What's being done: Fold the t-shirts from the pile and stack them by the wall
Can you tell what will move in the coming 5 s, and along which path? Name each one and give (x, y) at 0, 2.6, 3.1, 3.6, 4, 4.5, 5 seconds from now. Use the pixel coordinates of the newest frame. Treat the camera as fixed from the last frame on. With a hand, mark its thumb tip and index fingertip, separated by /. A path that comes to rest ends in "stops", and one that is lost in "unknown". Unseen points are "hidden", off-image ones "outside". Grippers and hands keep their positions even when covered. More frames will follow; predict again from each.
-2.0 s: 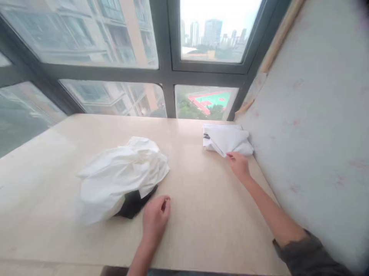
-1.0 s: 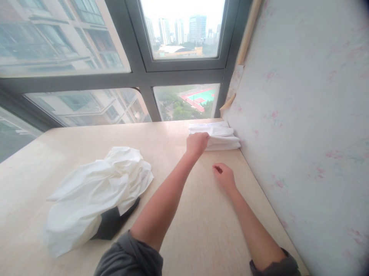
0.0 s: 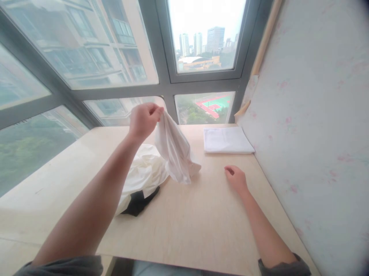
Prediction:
white t-shirt with large black print: (176, 150) (188, 196) (150, 187) (113, 179) stops
left hand: (166, 113)/(165, 120) (165, 155)/(165, 155) unknown

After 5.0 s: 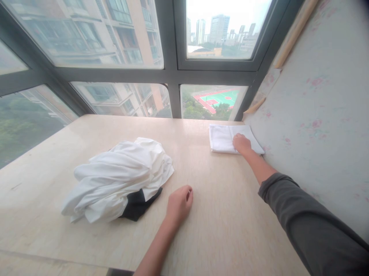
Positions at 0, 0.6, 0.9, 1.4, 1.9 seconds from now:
left hand: (191, 193)/(192, 196) (191, 192)/(192, 196) (190, 193)/(191, 196) (192, 189)/(193, 192) (236, 145)/(235, 143)
right hand: (236, 140)/(234, 140) (234, 139)/(233, 140) (237, 140)/(235, 140) (231, 157)/(230, 158) (224, 167)/(223, 168)

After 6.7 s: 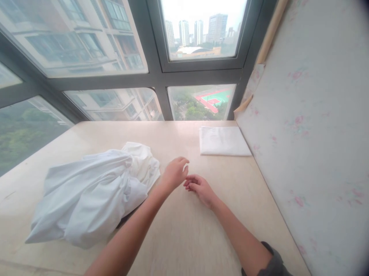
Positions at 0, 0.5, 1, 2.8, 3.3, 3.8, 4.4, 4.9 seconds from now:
white t-shirt with small chest logo: (224, 141) (225, 139) (224, 140) (185, 200) (117, 157) (101, 165) (78, 175) (78, 175)
left hand: (186, 166)/(190, 164) (226, 147)/(224, 143) (225, 142)/(222, 142) (156, 170)/(157, 170) unknown

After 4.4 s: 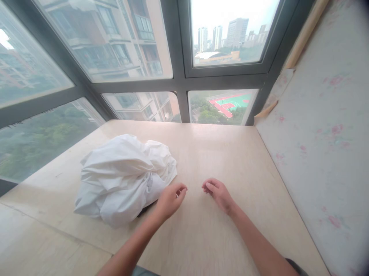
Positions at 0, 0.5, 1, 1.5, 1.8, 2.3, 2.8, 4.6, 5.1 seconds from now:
bluish-white t-shirt: (118, 205) (118, 205) (118, 205) (114, 203) (111, 196) (108, 180) stops
white t-shirt with small chest logo: (118, 165) (118, 165) (118, 165) (110, 164) (113, 158) (110, 157) (110, 157) hidden (216, 207)
black garment: (145, 210) (145, 210) (145, 210) (142, 211) (144, 204) (146, 193) stops
left hand: (185, 190)/(187, 193) (211, 201)/(210, 211) (211, 202)/(210, 211) (175, 186)/(176, 191) (166, 173)/(166, 180) (207, 213)/(208, 221) (198, 208)/(201, 208) (190, 187)/(187, 174) (181, 206)/(181, 199)
right hand: (206, 183)/(204, 188) (214, 203)/(213, 213) (212, 203)/(212, 213) (207, 206)/(209, 216) (209, 204)/(209, 213) (213, 204)/(212, 214) (209, 207)/(209, 216) unknown

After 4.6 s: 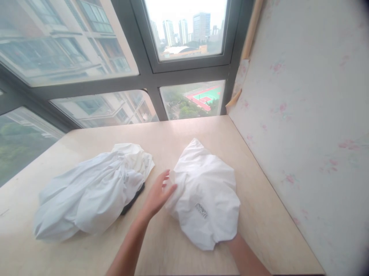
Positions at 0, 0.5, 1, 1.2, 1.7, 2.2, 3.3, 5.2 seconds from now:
white t-shirt with small chest logo: hidden (203, 197) (188, 207) (185, 202) (204, 197) (203, 192) (192, 205) (196, 182)
left hand: (175, 185)/(171, 172) (169, 205)/(169, 199) (148, 193)/(146, 186) (195, 210)/(197, 197) (169, 220)/(170, 208) (181, 217)/(185, 208) (152, 198)/(156, 191) (159, 128)/(151, 133)

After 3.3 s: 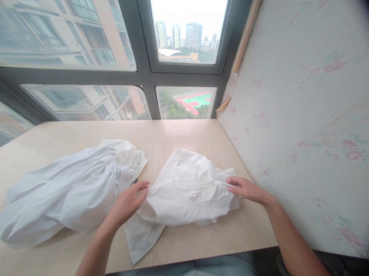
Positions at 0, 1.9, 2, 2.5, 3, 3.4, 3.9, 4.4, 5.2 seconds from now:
bluish-white t-shirt: (63, 195) (63, 195) (63, 195) (63, 195) (63, 195) (63, 195) (53, 191) (103, 164) (103, 164)
white t-shirt with small chest logo: (187, 195) (190, 177) (188, 176) (192, 180) (186, 181) (185, 185) (185, 185) (181, 177) (190, 170)
cream t-shirt: (128, 157) (128, 157) (128, 157) (128, 157) (128, 157) (124, 154) (114, 150) stops
left hand: (147, 192)/(150, 186) (155, 125)/(146, 130) (158, 126)/(152, 130) (175, 157)/(172, 149) (172, 153)/(170, 145) (135, 169)/(136, 161) (126, 154)/(126, 149) (138, 136)/(134, 136) (174, 153)/(173, 145)
right hand: (228, 185)/(229, 188) (209, 111)/(212, 117) (207, 115)/(207, 116) (199, 147)/(197, 141) (196, 146)/(196, 140) (197, 147)/(196, 141) (197, 147)/(196, 141) (197, 147)/(196, 142) (209, 137)/(207, 133)

